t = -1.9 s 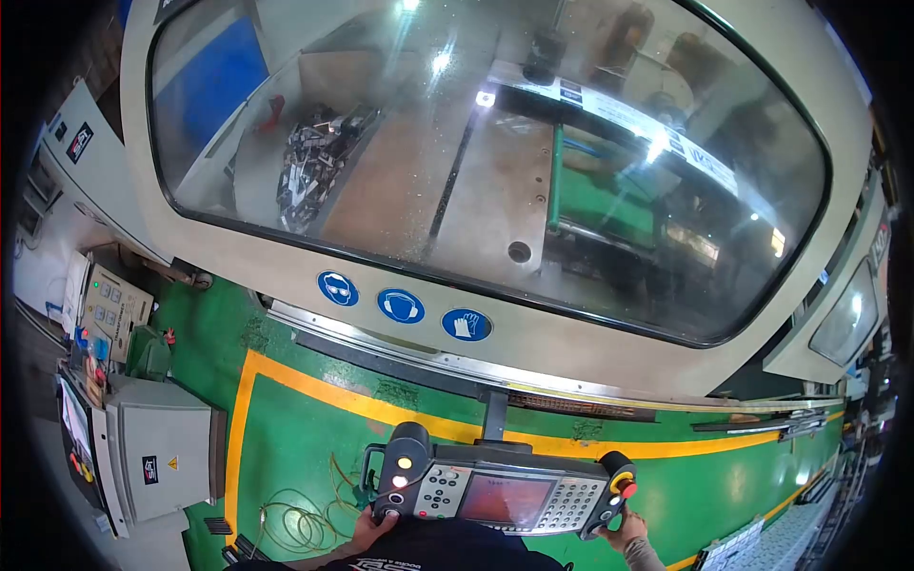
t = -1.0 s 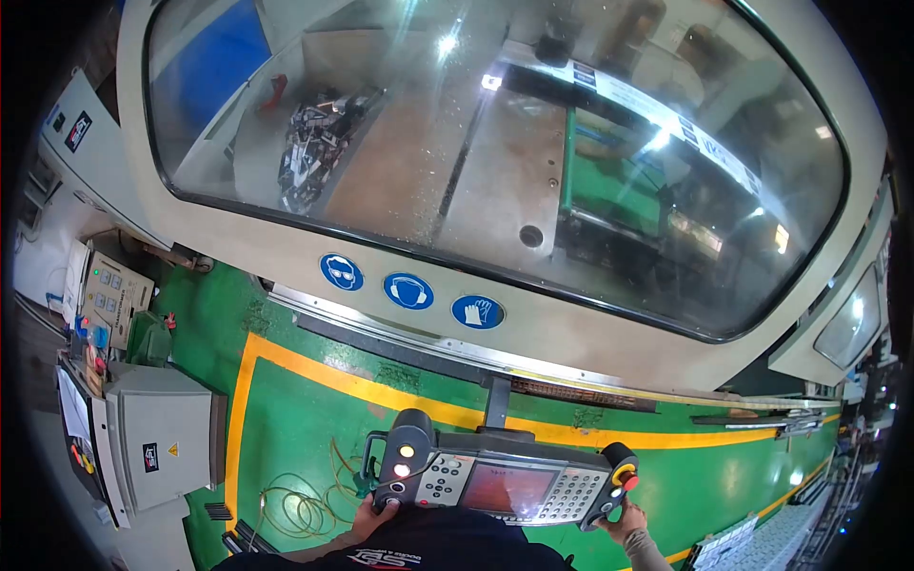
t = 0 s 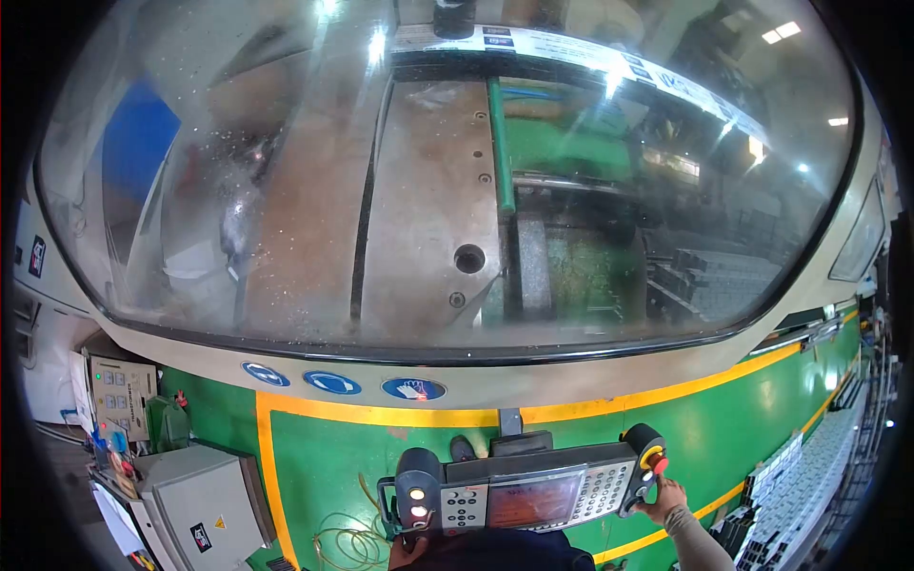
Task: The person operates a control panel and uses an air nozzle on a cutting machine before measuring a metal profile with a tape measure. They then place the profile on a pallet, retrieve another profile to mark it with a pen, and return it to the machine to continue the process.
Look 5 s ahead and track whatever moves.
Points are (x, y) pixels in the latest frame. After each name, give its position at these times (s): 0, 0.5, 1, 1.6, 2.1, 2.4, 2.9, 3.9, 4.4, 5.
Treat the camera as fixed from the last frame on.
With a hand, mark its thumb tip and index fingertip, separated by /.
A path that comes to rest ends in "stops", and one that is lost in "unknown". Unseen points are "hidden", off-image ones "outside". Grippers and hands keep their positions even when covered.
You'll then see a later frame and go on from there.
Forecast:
left hand: (421, 537)/(404, 525) (420, 534)/(405, 523) (419, 530)/(406, 519) (423, 502)/(410, 487) (417, 519)/(404, 505) (413, 541)/(402, 522) (417, 550)/(403, 532) (416, 547)/(403, 528) (414, 544)/(403, 526) (407, 531)/(391, 513)
right hand: (634, 510)/(662, 471) (633, 510)/(663, 472) (633, 510)/(663, 471) (630, 516)/(655, 489) (634, 518)/(658, 493) (631, 519)/(664, 479) (630, 519)/(660, 480) (631, 518)/(661, 484) (630, 512)/(630, 500) (630, 512)/(628, 503)

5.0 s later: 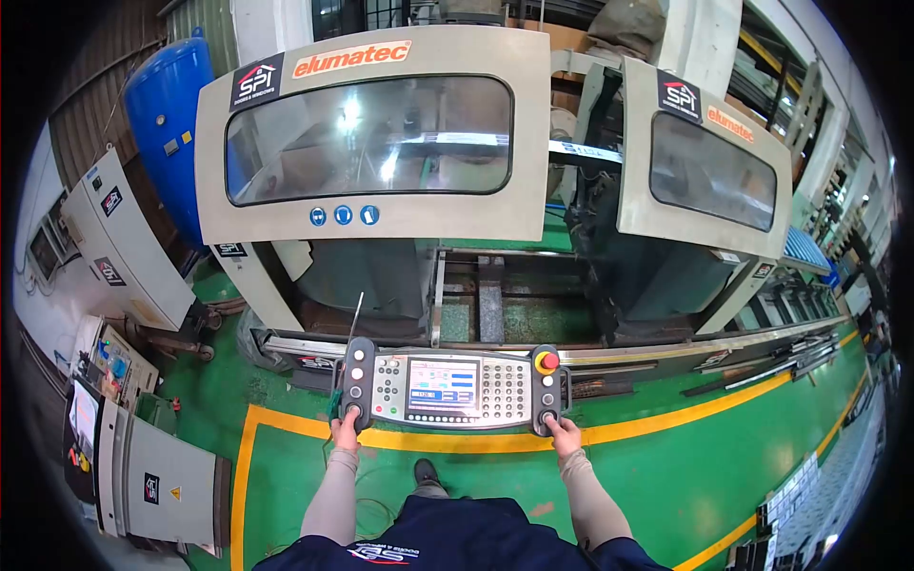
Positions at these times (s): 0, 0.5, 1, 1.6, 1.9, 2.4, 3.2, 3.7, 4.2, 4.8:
green air blow gun with long metal nozzle: (334, 401) (334, 401) (334, 401) (334, 401) (334, 401) (333, 402) (419, 384) (409, 314) (676, 302) (678, 262)
thin yellowish air hose: (368, 514) (368, 514) (368, 514) (368, 514) (368, 514) (368, 514) (275, 557) (474, 471) (527, 470) (510, 447)
left hand: (352, 411)/(345, 413) (348, 421)/(352, 424) (365, 498)/(362, 507) (365, 479)/(362, 485) (364, 493)/(359, 497) (348, 424)/(324, 404) (429, 435)/(404, 400) (438, 507)/(433, 498) (380, 524)/(372, 524) (360, 498)/(351, 510)
right hand: (547, 418)/(549, 420) (561, 425)/(557, 428) (538, 515)/(542, 521) (545, 496)/(547, 501) (543, 508)/(546, 513) (536, 491)/(539, 494) (406, 395)/(435, 362) (400, 328)/(421, 296) (664, 298)/(683, 294) (666, 257)/(685, 257)

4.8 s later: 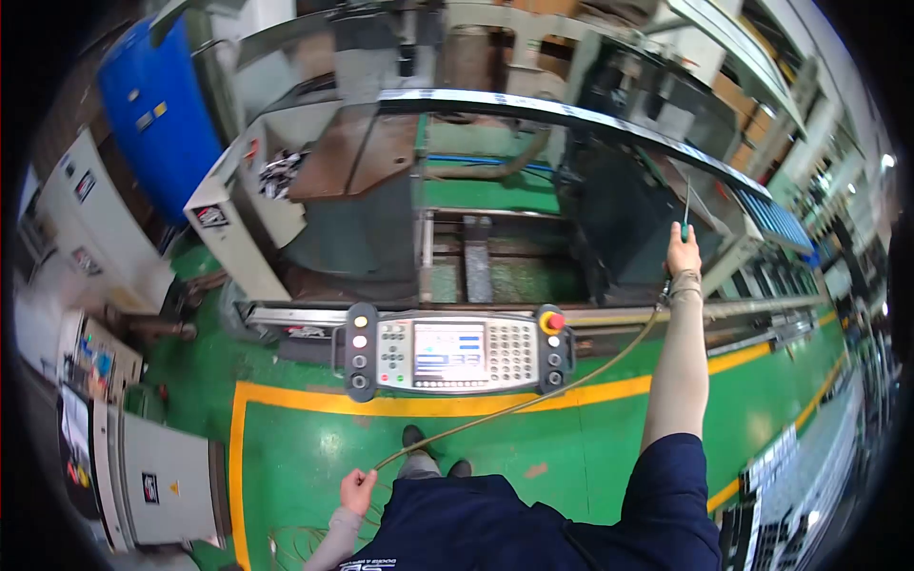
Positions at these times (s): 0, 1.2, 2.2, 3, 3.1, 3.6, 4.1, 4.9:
green air blow gun with long metal nozzle: (684, 230) (356, 123) (640, 151) (501, 135) (533, 130) (688, 176) (725, 161) (731, 274)
thin yellowish air hose: (514, 408) (271, 314) (526, 306) (547, 350) (547, 355) (649, 314) (716, 254) (724, 317)
left hand: (373, 473)/(365, 487) (232, 371)/(237, 385) (393, 370)/(395, 387) (422, 404)/(423, 426) (419, 410)/(421, 432) (505, 372)/(504, 390) (631, 327)/(625, 337) (610, 346)/(603, 353)
right hand: (674, 224)/(690, 225) (331, 135)/(340, 125) (628, 153)/(642, 149) (513, 136)/(518, 123) (537, 134)/(545, 122) (685, 176)/(695, 171) (723, 164)/(728, 155) (734, 271)/(739, 257)

